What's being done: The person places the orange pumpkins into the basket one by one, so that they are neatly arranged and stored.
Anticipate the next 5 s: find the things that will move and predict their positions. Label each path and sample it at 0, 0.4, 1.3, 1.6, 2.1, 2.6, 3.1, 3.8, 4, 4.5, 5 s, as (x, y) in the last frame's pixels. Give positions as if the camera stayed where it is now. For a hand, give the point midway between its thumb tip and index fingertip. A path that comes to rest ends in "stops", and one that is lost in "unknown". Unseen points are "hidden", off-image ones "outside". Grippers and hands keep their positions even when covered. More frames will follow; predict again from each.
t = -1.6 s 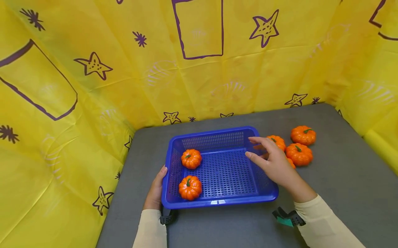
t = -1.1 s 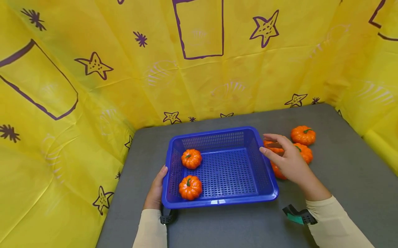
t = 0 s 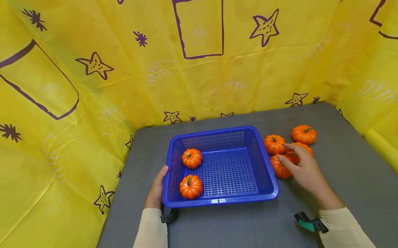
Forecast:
small orange pumpkin: (282, 167) (282, 167) (281, 170) (281, 170) (283, 169) (285, 165) (284, 162) (283, 160) (283, 159) (279, 158) (268, 160)
right hand: (280, 151) (280, 156) (277, 164) (276, 164) (279, 161) (282, 157) (282, 154) (283, 152) (282, 151) (278, 150) (266, 153)

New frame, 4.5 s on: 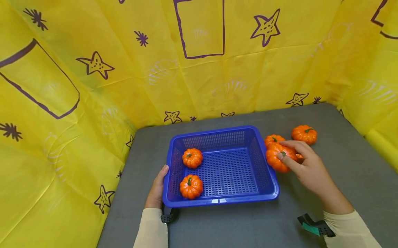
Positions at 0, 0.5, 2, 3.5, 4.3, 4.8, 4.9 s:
small orange pumpkin: (280, 158) (270, 159) (238, 152) (213, 142) (211, 148) (211, 154) (212, 155)
right hand: (278, 150) (267, 153) (232, 145) (207, 136) (205, 143) (206, 150) (205, 151)

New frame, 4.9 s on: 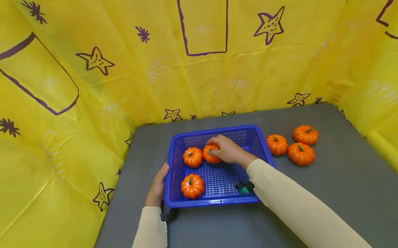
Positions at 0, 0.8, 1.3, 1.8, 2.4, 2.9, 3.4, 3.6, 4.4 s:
right hand: (206, 150) (207, 153) (208, 151) (210, 149) (210, 141) (214, 130) (218, 127) (221, 127) (244, 127)

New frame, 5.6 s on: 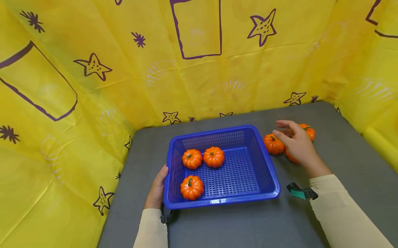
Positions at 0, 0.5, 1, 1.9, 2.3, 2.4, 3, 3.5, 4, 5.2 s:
small orange pumpkin: (292, 156) (292, 156) (300, 150) (298, 152) (297, 153) (297, 153) (299, 149) (295, 148) (292, 146) (259, 148)
right hand: (275, 126) (291, 128) (298, 136) (299, 145) (298, 145) (298, 145) (301, 142) (297, 142) (294, 140) (259, 143)

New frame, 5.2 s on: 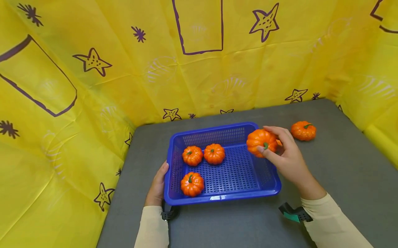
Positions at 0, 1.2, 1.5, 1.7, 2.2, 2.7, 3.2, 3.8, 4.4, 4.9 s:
small orange pumpkin: (262, 143) (230, 156) (224, 161) (219, 164) (213, 173) (214, 181) (214, 183) stops
right hand: (261, 140) (225, 153) (218, 157) (214, 161) (207, 169) (207, 177) (208, 180) (209, 180) (208, 181) (206, 177)

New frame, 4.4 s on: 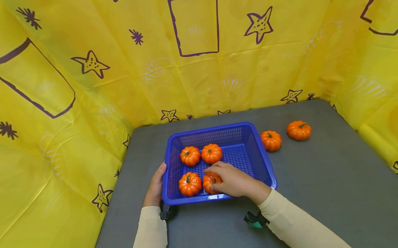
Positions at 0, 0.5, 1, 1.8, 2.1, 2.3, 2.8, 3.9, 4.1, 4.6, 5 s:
right hand: (206, 180) (204, 177) (205, 167) (226, 150) (236, 143) (246, 136) (267, 128) (272, 134) (271, 136) (269, 137) (268, 138)

